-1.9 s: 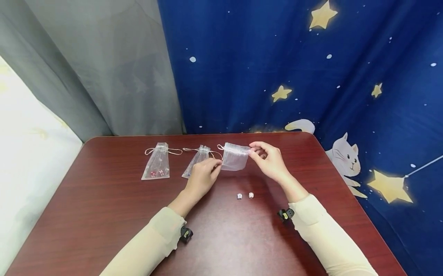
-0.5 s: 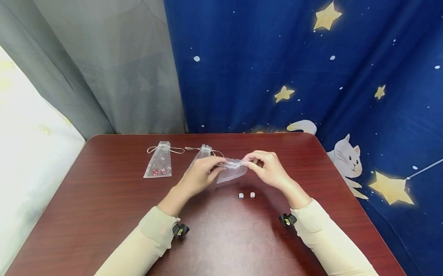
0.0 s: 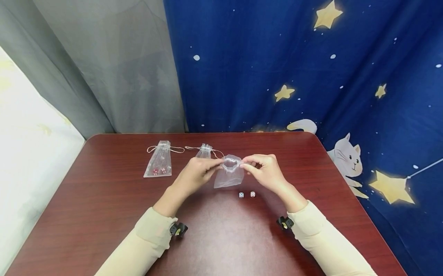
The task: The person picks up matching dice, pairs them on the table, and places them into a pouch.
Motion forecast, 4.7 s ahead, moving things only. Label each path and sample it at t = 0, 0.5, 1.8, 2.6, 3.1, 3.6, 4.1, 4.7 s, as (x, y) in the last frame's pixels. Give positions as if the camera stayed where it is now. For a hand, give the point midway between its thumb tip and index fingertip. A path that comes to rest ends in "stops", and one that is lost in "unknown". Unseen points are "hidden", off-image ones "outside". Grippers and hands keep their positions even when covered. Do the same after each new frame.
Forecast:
white die with blue pips: (242, 195) (242, 195) (240, 195) (241, 180) (242, 165) (230, 160) (217, 182) (218, 180)
left hand: (219, 166) (214, 164) (210, 164) stops
right hand: (236, 166) (236, 166) (235, 198) (235, 181) (235, 167) (225, 161) (225, 158) (240, 161)

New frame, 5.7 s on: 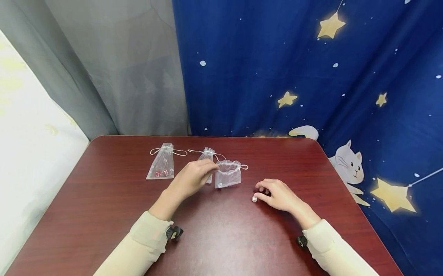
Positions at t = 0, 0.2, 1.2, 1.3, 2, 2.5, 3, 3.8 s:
white die with dark pips: (255, 199) (254, 199) (256, 180) (257, 174) (248, 163) (240, 166) (229, 191) (234, 186)
right hand: (251, 194) (251, 197) (252, 183) (252, 177) (244, 165) (236, 168) (238, 170) (249, 164)

